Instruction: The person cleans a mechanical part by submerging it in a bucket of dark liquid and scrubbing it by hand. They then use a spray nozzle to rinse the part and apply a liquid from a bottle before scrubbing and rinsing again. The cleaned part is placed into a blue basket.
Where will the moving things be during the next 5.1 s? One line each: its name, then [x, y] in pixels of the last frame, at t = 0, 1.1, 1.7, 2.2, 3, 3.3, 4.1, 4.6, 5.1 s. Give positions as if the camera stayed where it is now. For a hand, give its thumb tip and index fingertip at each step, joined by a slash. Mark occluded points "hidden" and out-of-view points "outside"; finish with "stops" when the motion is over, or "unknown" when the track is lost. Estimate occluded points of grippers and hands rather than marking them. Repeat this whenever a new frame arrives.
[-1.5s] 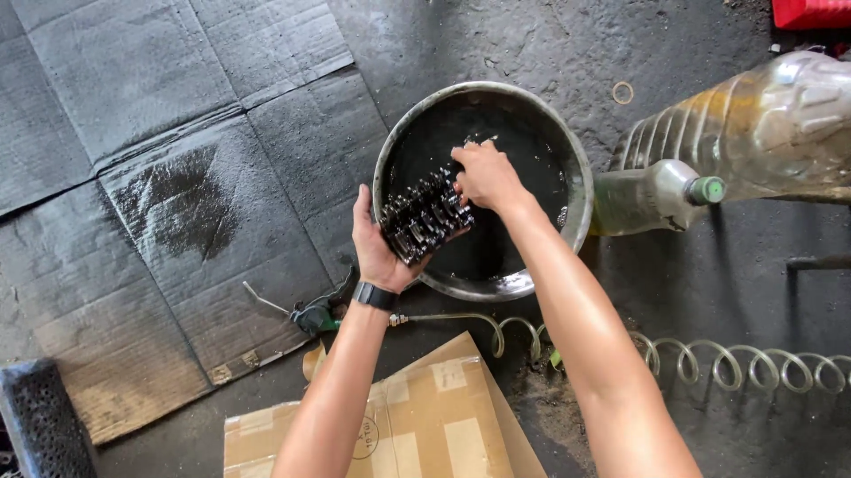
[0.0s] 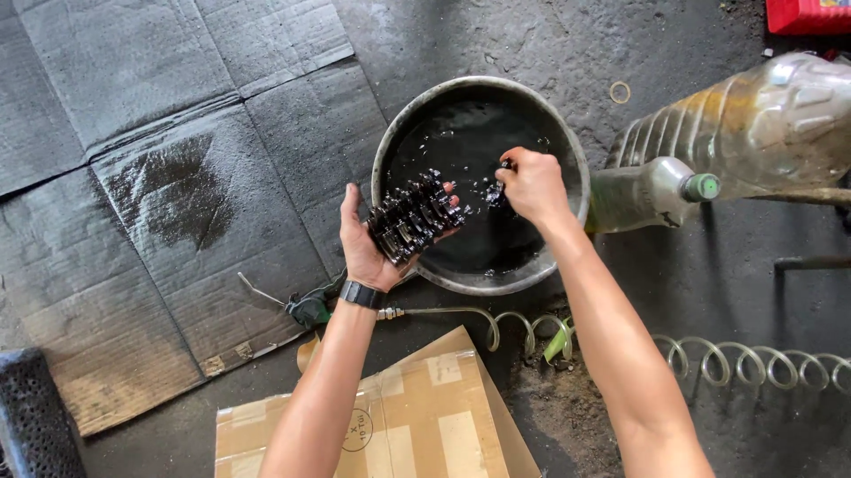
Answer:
stack of dark metal clutch shoes: [415, 220] [401, 216] [396, 219] [397, 217] [400, 213] [399, 212] [401, 211] [406, 216] [408, 208]
single small dark metal part: [499, 189] [444, 191] [473, 178] [491, 182] hidden hidden [478, 166] [469, 170] [444, 187]
left hand: [348, 180]/[429, 172] [328, 183]/[409, 174] [324, 184]/[408, 170] [327, 181]/[410, 168] [323, 178]/[415, 169] [324, 179]/[414, 170] [328, 178]/[411, 165] [334, 179]/[419, 167] [335, 181]/[407, 166]
right hand: [497, 170]/[503, 156] [446, 201]/[443, 179] [482, 184]/[478, 163] [500, 171]/[505, 158] [425, 232]/[409, 207] [427, 220]/[424, 188] [495, 172]/[495, 159] [465, 176]/[464, 151] [451, 185]/[448, 171]

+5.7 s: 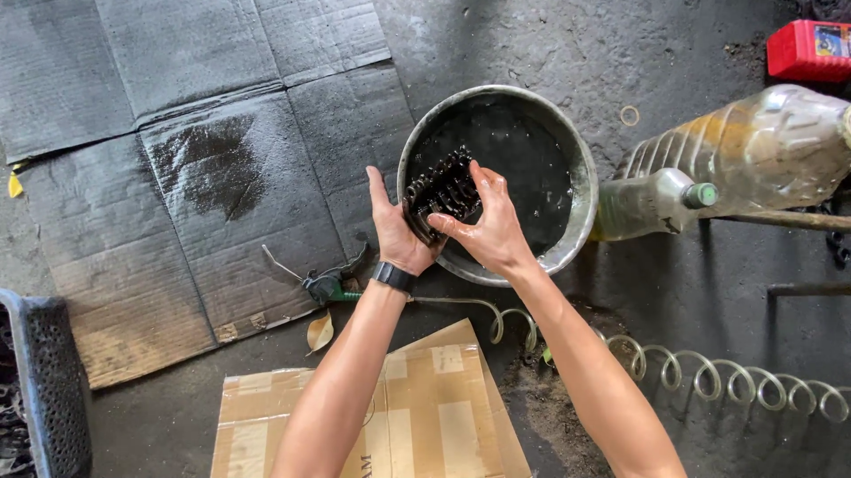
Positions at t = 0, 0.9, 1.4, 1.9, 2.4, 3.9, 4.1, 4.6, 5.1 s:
stack of dark metal clutch shoes: [441, 194] [472, 183] [454, 178] [454, 179] [456, 170] [300, 107] [207, 145] [230, 164] [246, 158]
green air blow gun on coiled hose: [326, 287] [326, 287] [326, 287] [326, 287] [326, 287] [326, 287] [326, 287] [346, 236] [327, 231]
left hand: [367, 168]/[444, 161] [482, 173]/[465, 154] [452, 165]/[447, 155] [465, 174]/[443, 152] [490, 203]/[447, 137] [335, 146]/[265, 62] [253, 180]/[169, 105] [277, 192]/[203, 137] [288, 188]/[217, 132]
right hand: [431, 223]/[477, 163] [487, 196]/[463, 182] [446, 220]/[469, 154] [458, 213]/[460, 171] [522, 192]/[533, 189] [365, 313]/[366, 297] [358, 296]/[351, 283] [356, 242]/[352, 233] [341, 246]/[375, 254]

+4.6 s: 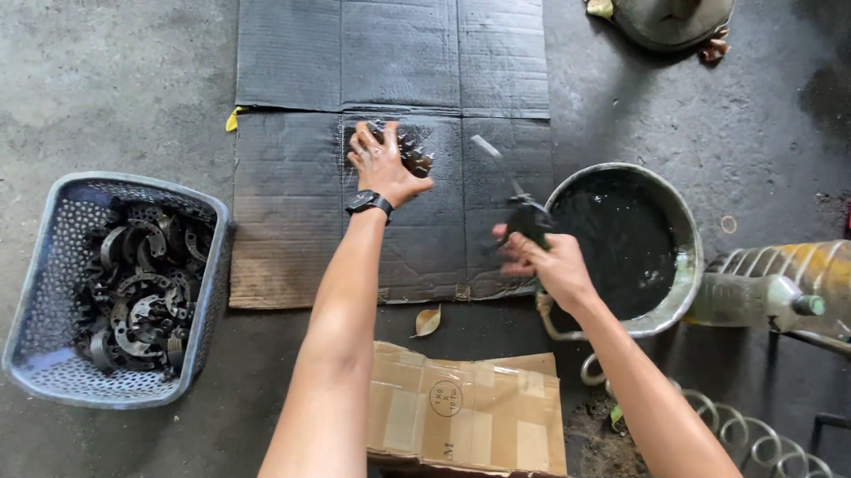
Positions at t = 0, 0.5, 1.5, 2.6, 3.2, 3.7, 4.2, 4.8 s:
stack of dark metal clutch shoes: [402, 149] [415, 148] [414, 146] [434, 148] [419, 147] [424, 149] [398, 142] [403, 141]
green air blow gun on coiled hose: [528, 219] [494, 216] [490, 183] [477, 170] [486, 196] [493, 182] [495, 223] [488, 223]
left hand: [427, 183]/[392, 122] [435, 182]/[403, 122] [435, 183]/[404, 118] [464, 190]/[421, 106] [440, 182]/[408, 116] [440, 182]/[414, 116] [422, 154]/[374, 120] [426, 146]/[379, 124]
right hand: [513, 233]/[504, 227] [483, 237]/[504, 255] [475, 206]/[492, 232] [460, 185]/[473, 209] [481, 206]/[496, 226] [478, 202]/[492, 221] [481, 246]/[509, 254] [476, 243]/[499, 247]

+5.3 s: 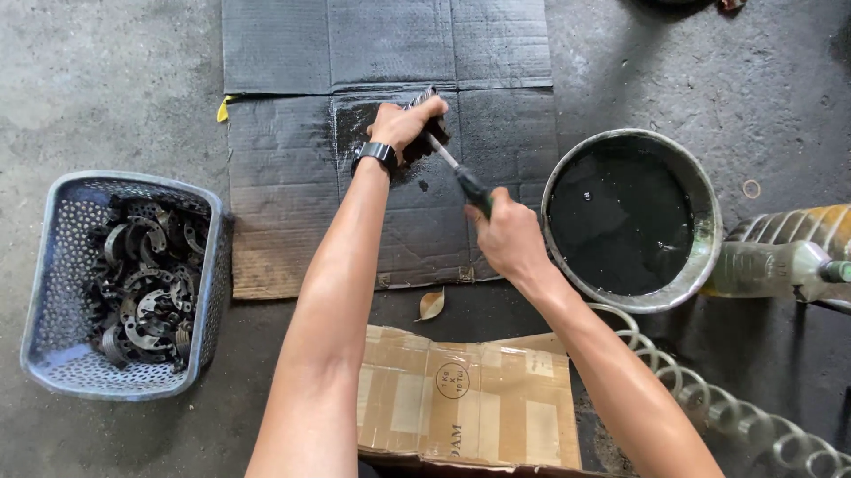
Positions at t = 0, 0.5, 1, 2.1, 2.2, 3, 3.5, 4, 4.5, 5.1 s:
stack of dark metal clutch shoes: [423, 122] [408, 132] [399, 139] [391, 135] [391, 138] [392, 154] [392, 151] [388, 147] [385, 144] [371, 127]
green air blow gun on coiled hose: [473, 189] [495, 195] [492, 199] [489, 204] [491, 203] [470, 186] [463, 191] [466, 183] [464, 192] [459, 209]
left hand: [446, 106]/[437, 125] [422, 96]/[421, 114] [409, 97]/[411, 121] [410, 137]/[368, 117] [409, 142]/[369, 121] [404, 144]/[396, 136] [398, 138]/[395, 142] [391, 130]/[396, 138] [385, 128]/[399, 129] [359, 102]/[377, 121]
right hand: [470, 205]/[492, 208] [481, 215]/[497, 214] [485, 216]/[504, 215] [490, 217]/[503, 214] [481, 230]/[501, 226] [463, 212]/[483, 210] [461, 202]/[482, 205] [458, 208]/[479, 207] [459, 208]/[481, 213] [456, 224]/[479, 224]

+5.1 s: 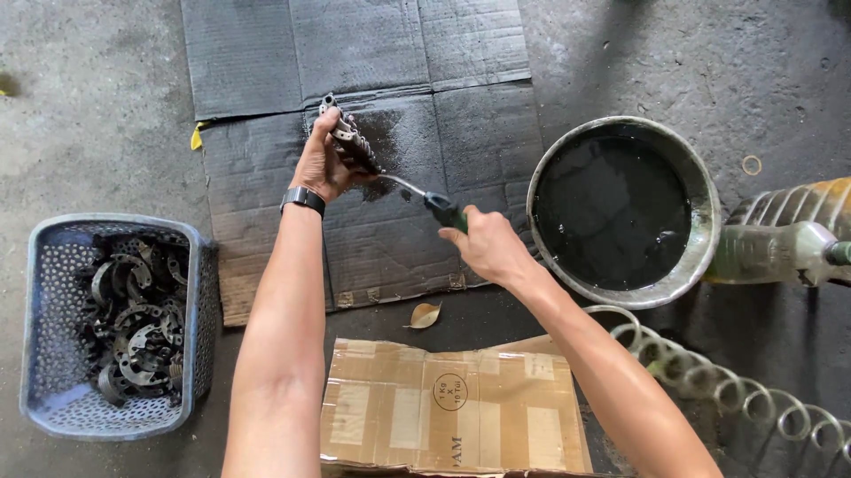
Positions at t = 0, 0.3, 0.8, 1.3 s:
green air blow gun on coiled hose: [445, 211] [456, 197] [447, 214] [443, 193]
right hand: [444, 227]/[468, 224] [448, 219]/[477, 221] [443, 229]/[466, 229] [438, 211]/[460, 211]

